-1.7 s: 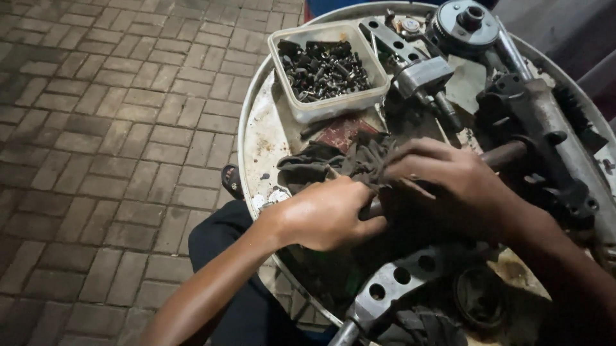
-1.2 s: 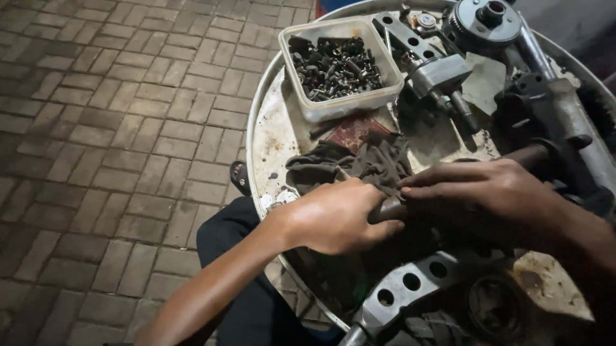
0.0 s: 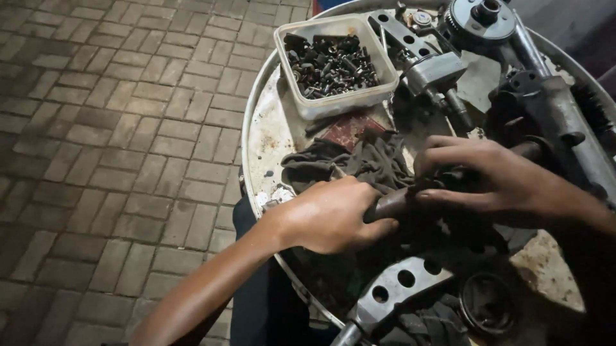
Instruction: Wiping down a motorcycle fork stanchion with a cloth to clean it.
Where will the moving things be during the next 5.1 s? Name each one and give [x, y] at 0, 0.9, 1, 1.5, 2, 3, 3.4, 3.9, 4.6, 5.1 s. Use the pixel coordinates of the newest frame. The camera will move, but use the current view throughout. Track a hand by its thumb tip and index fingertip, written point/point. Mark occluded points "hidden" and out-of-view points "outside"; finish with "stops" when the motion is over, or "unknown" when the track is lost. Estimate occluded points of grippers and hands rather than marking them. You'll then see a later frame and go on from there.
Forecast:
motorcycle fork with dark steel tube: [452, 177] [452, 181] [453, 180] [450, 184] [456, 184] [461, 183] [464, 182] [464, 183] [462, 181] [459, 180]
small dark wiping cloth: [425, 187] [390, 199] [391, 198] [430, 184] [392, 202] [439, 189] [424, 190] [398, 203] [489, 167] [456, 181]
left hand: [394, 226]/[371, 221] [390, 226]/[373, 219] [389, 228]/[372, 224] [396, 227]/[383, 212] [400, 223]/[397, 210] [395, 233]/[368, 229] [399, 231]/[379, 220] [393, 233]/[378, 220] [398, 232]/[371, 225] [394, 232]/[375, 221]
right hand: [428, 201]/[413, 187] [400, 210]/[398, 202] [409, 206]/[396, 192] [436, 196]/[417, 176] [412, 219]/[389, 203] [439, 211]/[428, 190] [427, 217]/[412, 190] [406, 219]/[391, 208] [497, 178]/[490, 170] [450, 196]/[439, 186]

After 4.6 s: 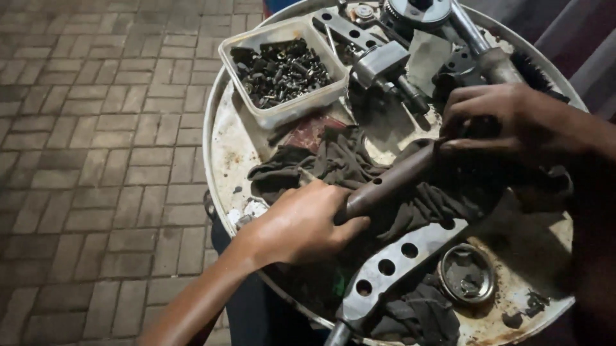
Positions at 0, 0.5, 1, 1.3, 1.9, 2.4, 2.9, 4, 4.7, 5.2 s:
small dark wiping cloth: [445, 144] [416, 164] [368, 188] [377, 172] [394, 174] [421, 166] [381, 172] [376, 178] [370, 190] [415, 159]
left hand: [367, 224]/[343, 221] [364, 225]/[346, 217] [358, 226]/[351, 214] [363, 226]/[348, 219] [360, 227]/[351, 215] [364, 227]/[340, 227] [364, 223]/[354, 206] [366, 226]/[345, 222] [364, 224]/[357, 209] [367, 225]/[342, 222]
right hand: [454, 154]/[447, 147] [412, 179]/[402, 171] [383, 202]/[361, 182] [388, 178]/[369, 155] [397, 182]/[386, 170] [427, 167]/[412, 152] [389, 179]/[383, 171] [383, 173]/[371, 156] [382, 189]/[375, 178] [412, 165]/[408, 151]

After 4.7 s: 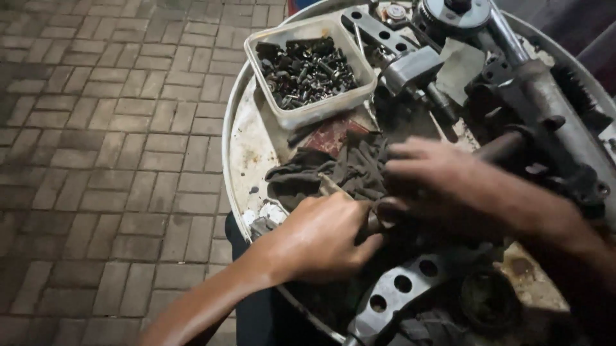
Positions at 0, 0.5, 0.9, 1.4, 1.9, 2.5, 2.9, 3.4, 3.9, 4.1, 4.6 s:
motorcycle fork with dark steel tube: [443, 182] [435, 185] [438, 181] [443, 179] [444, 182] [446, 186] [445, 188] [440, 188] [433, 187] [426, 190] [440, 181]
small dark wiping cloth: [387, 198] [439, 170] [446, 164] [388, 195] [525, 105] [484, 175] [461, 170] [425, 189] [389, 196] [436, 173] [391, 200]
left hand: [381, 235]/[374, 218] [384, 237]/[357, 229] [382, 237]/[353, 234] [380, 235]/[364, 226] [384, 240]/[356, 236] [372, 244]/[365, 232] [381, 246]/[362, 232] [388, 243]/[358, 234] [389, 237]/[388, 211] [387, 237]/[370, 224] [391, 236]/[394, 196]
right hand: [400, 198]/[393, 185] [436, 177]/[431, 161] [450, 174]/[444, 165] [419, 200]/[391, 179] [512, 116]/[513, 112] [483, 186]/[487, 167] [462, 181]/[458, 160] [435, 211]/[422, 180] [408, 205]/[394, 189] [442, 183]/[423, 170] [430, 231]/[386, 197]

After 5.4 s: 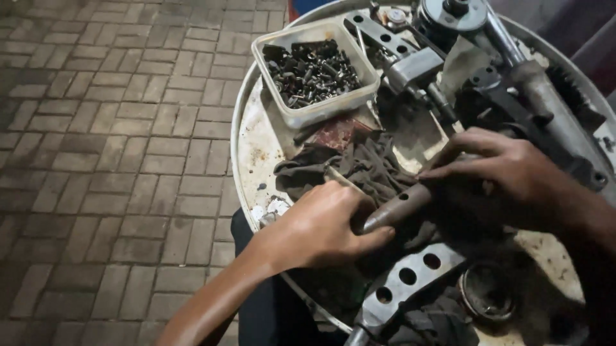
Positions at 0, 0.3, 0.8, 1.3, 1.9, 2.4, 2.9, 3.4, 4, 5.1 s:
motorcycle fork with dark steel tube: [435, 183] [436, 180] [436, 176] [439, 175] [436, 179] [440, 173] [435, 164] [429, 166] [434, 167] [431, 163]
small dark wiping cloth: [430, 179] [415, 185] [388, 206] [384, 198] [393, 205] [429, 175] [446, 154] [369, 156] [377, 173] [388, 168]
large crumpled gray rag: [358, 167] [358, 167] [358, 167] [358, 167] [358, 167] [358, 167] [376, 160] [349, 167] [351, 160] [351, 156]
left hand: [389, 231]/[369, 224] [387, 233]/[372, 217] [387, 234]/[376, 191] [388, 230]/[382, 176] [387, 233]/[377, 176] [386, 233]/[375, 176] [378, 205]/[357, 167] [368, 212]/[367, 161] [360, 221]/[355, 190] [360, 219]/[367, 172]
right hand: [438, 211]/[410, 183] [431, 215]/[404, 189] [415, 231]/[398, 212] [407, 213]/[387, 199] [423, 230]/[398, 206] [443, 205]/[431, 179] [453, 148]/[445, 142] [371, 155]/[365, 143] [393, 186]/[368, 172] [405, 174]/[381, 167]

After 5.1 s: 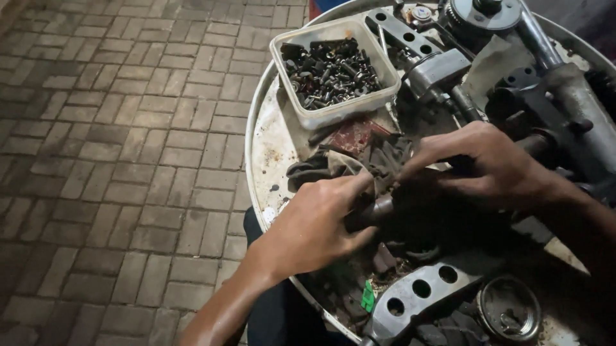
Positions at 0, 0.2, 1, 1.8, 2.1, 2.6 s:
small dark wiping cloth: [406, 180] [395, 185] [394, 184] [390, 194] stops
left hand: [374, 232]/[384, 184] [376, 233]/[381, 190] [378, 234]/[374, 200] [379, 234]/[377, 198] [380, 235]/[373, 200] [380, 234]/[380, 194]
right hand: [424, 187]/[398, 179] [422, 194]/[394, 184] [418, 191]/[387, 179] [425, 201]/[393, 188] [416, 202]/[388, 195] [418, 205]/[396, 192]

